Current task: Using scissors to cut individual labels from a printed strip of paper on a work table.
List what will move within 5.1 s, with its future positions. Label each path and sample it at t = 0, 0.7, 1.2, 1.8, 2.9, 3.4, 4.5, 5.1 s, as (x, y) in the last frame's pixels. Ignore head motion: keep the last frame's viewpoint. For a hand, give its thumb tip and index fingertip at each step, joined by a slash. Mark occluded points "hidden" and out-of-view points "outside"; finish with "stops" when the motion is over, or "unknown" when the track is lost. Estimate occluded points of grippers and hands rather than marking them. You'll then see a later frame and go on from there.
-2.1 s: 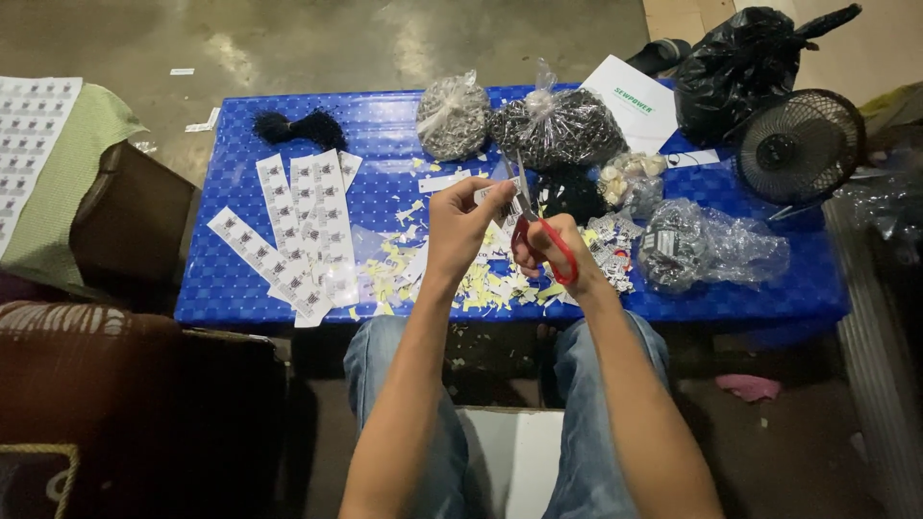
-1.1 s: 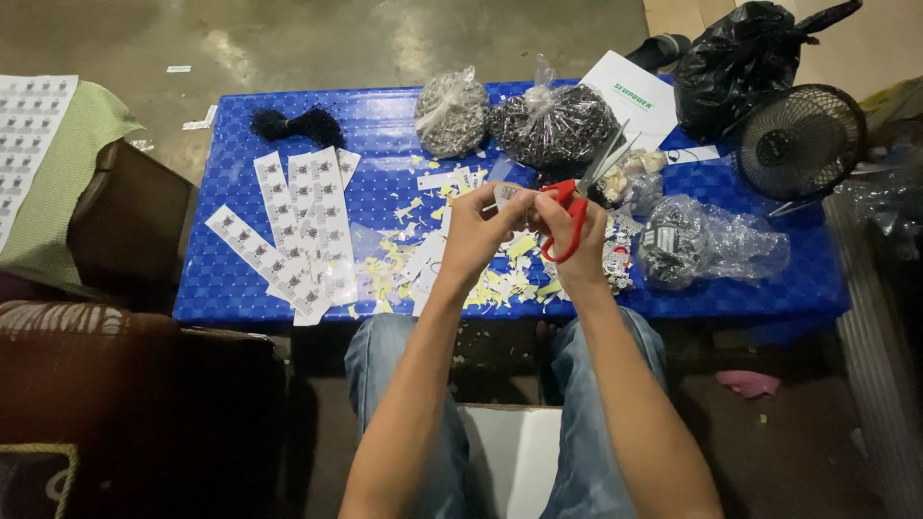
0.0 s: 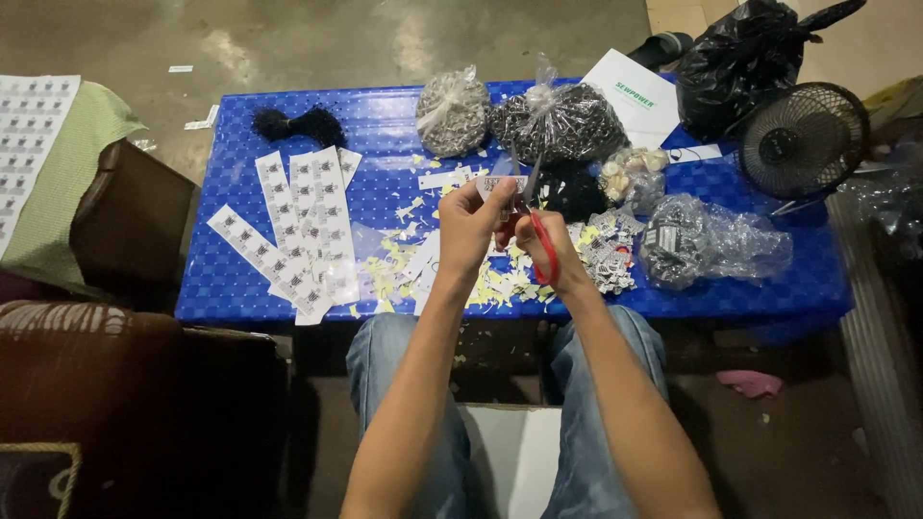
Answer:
small printed paper label: (502, 187) (504, 185) (498, 189) (499, 190) (506, 187) (494, 188) (486, 166) (496, 167)
right hand: (501, 212)/(512, 255) (506, 206)/(511, 251) (519, 222)/(514, 257) (524, 224)/(509, 259) (531, 204)/(503, 241) (507, 207)/(499, 251) (491, 228)/(494, 236) (497, 222)/(495, 246)

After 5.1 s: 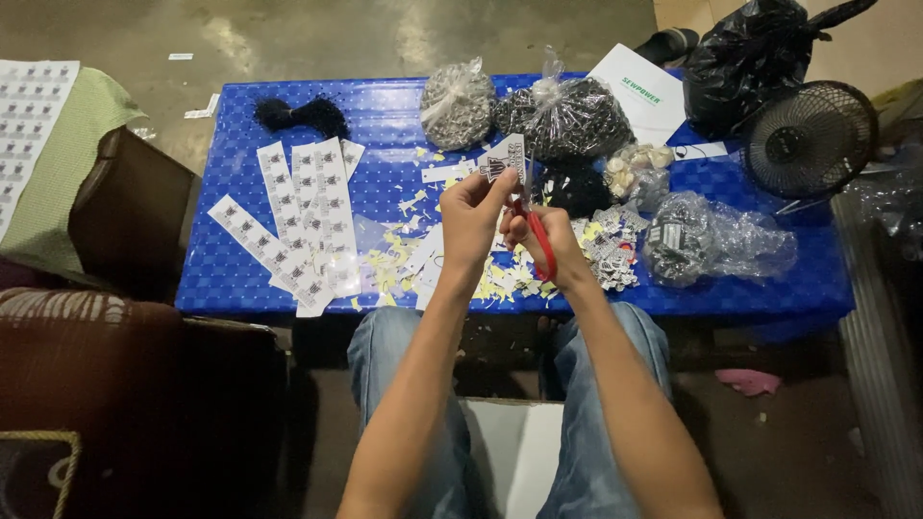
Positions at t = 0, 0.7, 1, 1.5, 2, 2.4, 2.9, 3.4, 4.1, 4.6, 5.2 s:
right hand: (502, 214)/(499, 239) (515, 208)/(502, 248) (511, 214)/(514, 255) (519, 207)/(500, 249) (515, 216)/(519, 254) (522, 203)/(506, 251) (523, 215)/(521, 249) (526, 204)/(511, 252) (522, 200)/(507, 249) (528, 210)/(516, 253) (527, 194)/(511, 241)

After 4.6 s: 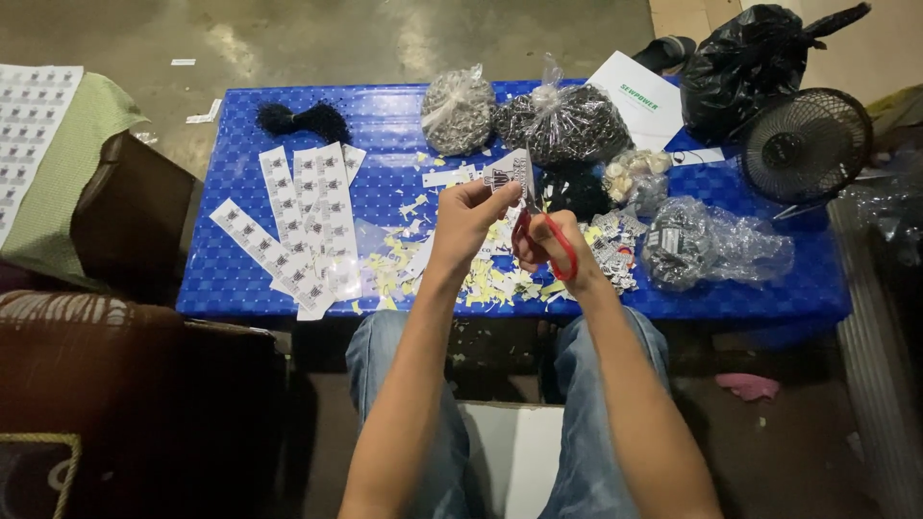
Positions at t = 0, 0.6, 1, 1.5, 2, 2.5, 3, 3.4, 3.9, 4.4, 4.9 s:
left hand: (518, 188)/(513, 204) (522, 190)/(521, 196) (514, 191)/(512, 197) (509, 173)/(512, 178) (512, 174)/(515, 180) (513, 180)/(512, 183) (512, 181)/(513, 183) (517, 182)/(518, 185) (517, 186)/(516, 189) (524, 184)/(525, 187) (523, 186)/(524, 189)

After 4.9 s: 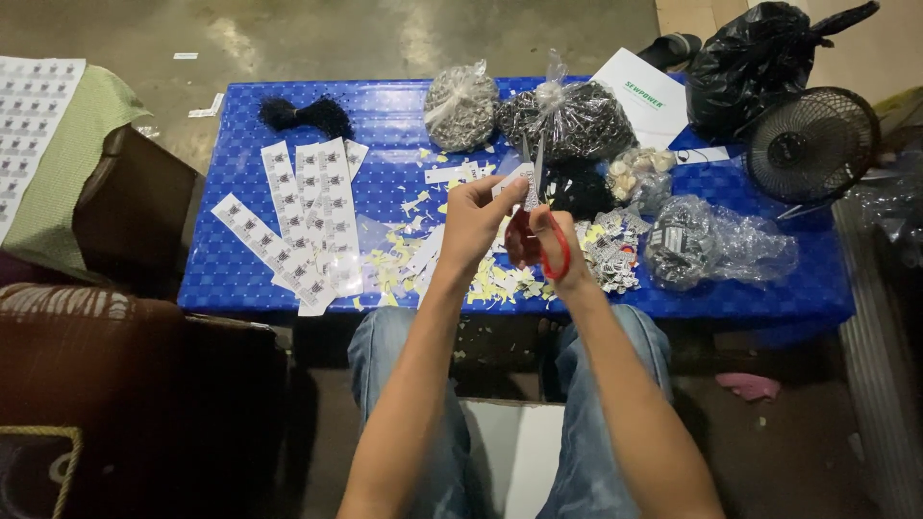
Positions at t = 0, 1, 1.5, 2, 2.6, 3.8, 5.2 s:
red-handled scissors: (535, 203) (532, 207) (569, 184) (594, 184) (535, 208) (537, 211) (529, 205)
small printed paper label: (516, 182) (506, 181) (523, 200) (533, 180) (515, 167) (514, 166) (507, 159)
left hand: (524, 184)/(525, 186) (511, 177)/(516, 172) (516, 185)/(520, 167) (539, 191)/(536, 193) (521, 178)/(524, 178) (519, 181)/(520, 183) (513, 172)/(513, 178)
right hand: (533, 196)/(511, 248) (516, 208)/(526, 253) (531, 188)/(528, 215) (547, 188)/(545, 207) (510, 215)/(509, 239) (521, 213)/(528, 253) (520, 206)/(518, 255)

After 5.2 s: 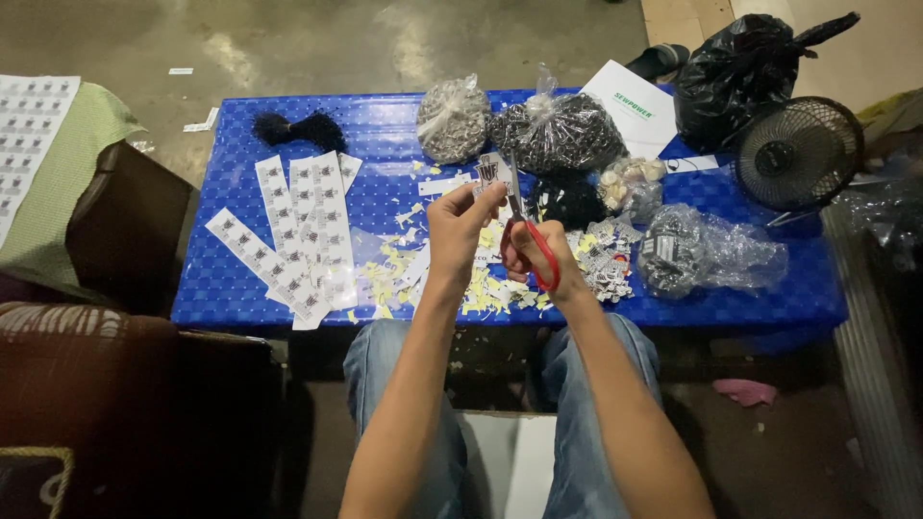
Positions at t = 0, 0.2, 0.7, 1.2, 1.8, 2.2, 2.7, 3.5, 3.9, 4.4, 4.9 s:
right hand: (510, 219)/(510, 267) (510, 222)/(513, 269) (504, 229)/(520, 273) (503, 227)/(503, 271) (514, 207)/(490, 256) (514, 208)/(495, 253) (510, 207)/(502, 255) (504, 221)/(506, 266) (517, 218)/(519, 266) (518, 214)/(514, 258) (513, 224)/(518, 270)

